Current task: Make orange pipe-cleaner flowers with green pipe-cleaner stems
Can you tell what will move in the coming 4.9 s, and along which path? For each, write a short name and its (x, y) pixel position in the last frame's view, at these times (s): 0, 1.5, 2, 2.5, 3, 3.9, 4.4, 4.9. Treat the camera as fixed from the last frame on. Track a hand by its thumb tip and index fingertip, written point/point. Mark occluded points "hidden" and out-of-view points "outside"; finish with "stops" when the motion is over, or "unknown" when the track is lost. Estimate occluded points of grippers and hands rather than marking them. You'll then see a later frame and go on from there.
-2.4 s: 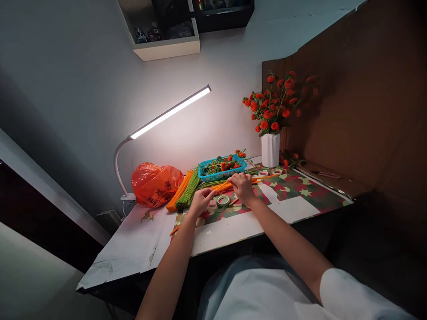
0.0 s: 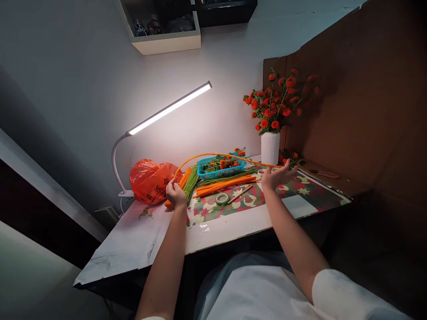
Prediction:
long orange pipe cleaner: (223, 156) (268, 189) stops
thin wooden stick: (240, 194) (232, 200) (228, 197) (224, 189) (227, 176) stops
left hand: (176, 183)/(178, 178) (230, 204)/(228, 204) (224, 195)/(223, 195) (223, 192)/(223, 194) (220, 185)/(221, 184) (220, 192)/(220, 189) (221, 185)/(220, 188) (219, 188)/(219, 188)
right hand: (273, 167)/(288, 159) (231, 182)/(231, 186) (229, 186)/(231, 190) (230, 185)/(230, 188) (229, 186)/(226, 189) (228, 191)/(224, 193) stops

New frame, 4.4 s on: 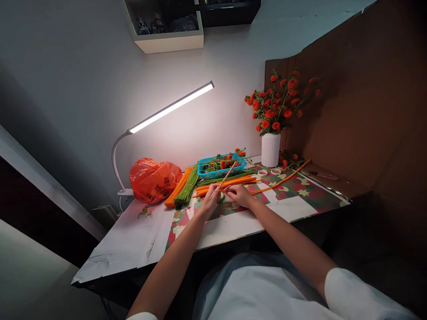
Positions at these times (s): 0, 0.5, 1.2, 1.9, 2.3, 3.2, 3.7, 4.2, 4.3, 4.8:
long orange pipe cleaner: (267, 189) (267, 189) (267, 186) (266, 182) (265, 181) (260, 176) (261, 180) (254, 180) stops
thin wooden stick: (228, 175) (228, 174) (238, 203) (229, 192) (226, 189) (228, 180) (233, 179) (237, 202) (238, 208) (235, 209)
left hand: (221, 185)/(220, 188) (220, 188)/(219, 188) (222, 200)/(221, 199) (222, 197)/(223, 198) (224, 197)/(225, 194) (221, 192)/(220, 193) (220, 193)/(220, 194) (219, 206)/(218, 207) (219, 208)/(218, 210) (217, 210)/(215, 211)

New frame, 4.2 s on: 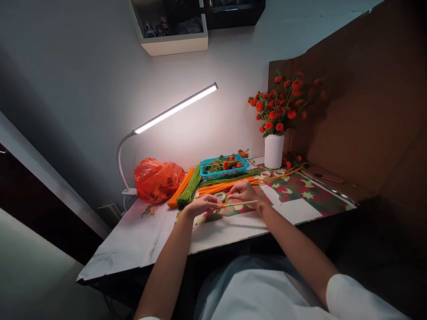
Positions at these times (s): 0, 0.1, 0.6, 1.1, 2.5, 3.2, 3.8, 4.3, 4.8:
thin wooden stick: (240, 204) (240, 209) (238, 210) (233, 195) (241, 201) (231, 194) (230, 177) (240, 203) (234, 202)
left hand: (222, 207)/(221, 208) (222, 209)/(221, 211) (220, 211)/(218, 212) (227, 200)/(227, 197) (222, 205)/(221, 205) (224, 195)/(226, 194) (221, 187)/(221, 191) (222, 207)/(219, 214) (223, 204)/(218, 211)
right hand: (226, 196)/(230, 197) (226, 195)/(230, 198) (226, 194)/(232, 197) (229, 187)/(232, 191) (227, 194)/(232, 196) (226, 191)/(230, 196) (229, 188)/(235, 193) (226, 201)/(233, 201) (226, 194)/(233, 198)

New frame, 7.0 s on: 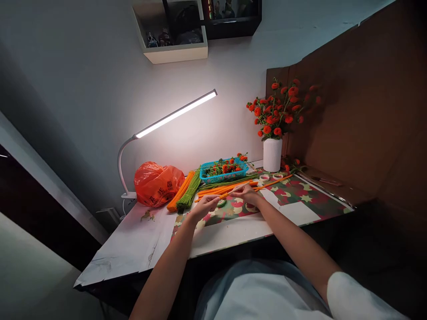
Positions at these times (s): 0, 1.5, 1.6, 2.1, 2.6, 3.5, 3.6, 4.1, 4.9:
long orange pipe cleaner: (244, 191) (241, 195) (240, 196) (236, 198) (235, 192) (232, 193) (232, 192) (231, 202) (228, 189)
thin wooden stick: (232, 192) (234, 197) (234, 199) (231, 203) (230, 186) (228, 189) (230, 191) (231, 202) (227, 187)
left hand: (221, 198)/(218, 206) (220, 203)/(214, 212) (220, 206)/(216, 214) (222, 206)/(220, 212) (217, 195)/(212, 201) (217, 194)/(218, 200) (217, 197)/(216, 204) (217, 208)/(214, 215) (218, 193)/(218, 200)

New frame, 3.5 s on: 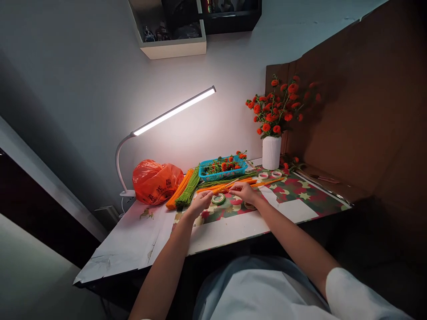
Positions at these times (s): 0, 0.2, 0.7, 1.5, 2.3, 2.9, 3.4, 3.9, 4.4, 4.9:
long orange pipe cleaner: (231, 190) (231, 189) (230, 199) (226, 187) (226, 199) (225, 192) (226, 187) (226, 187) (224, 191) (222, 196)
thin wooden stick: (227, 187) (228, 188) (229, 200) (225, 185) (228, 198) (225, 192) (228, 184) (228, 185) (228, 187) (226, 190)
left hand: (216, 192)/(216, 198) (216, 195)/(214, 202) (216, 206)/(213, 213) (216, 191)/(217, 198) (213, 204)/(214, 212) (216, 195)/(216, 202) (215, 195)/(214, 200) (217, 196)/(214, 201) (218, 198)/(218, 202) (222, 197)/(225, 201)
right hand: (227, 191)/(229, 193) (230, 191)/(230, 192) (231, 197)/(231, 198) (227, 189)/(227, 190) (233, 198)/(234, 192) (236, 189)/(233, 190) (233, 183)/(232, 178) (232, 184)/(230, 183) (230, 184)/(229, 185) (226, 193)/(224, 192)

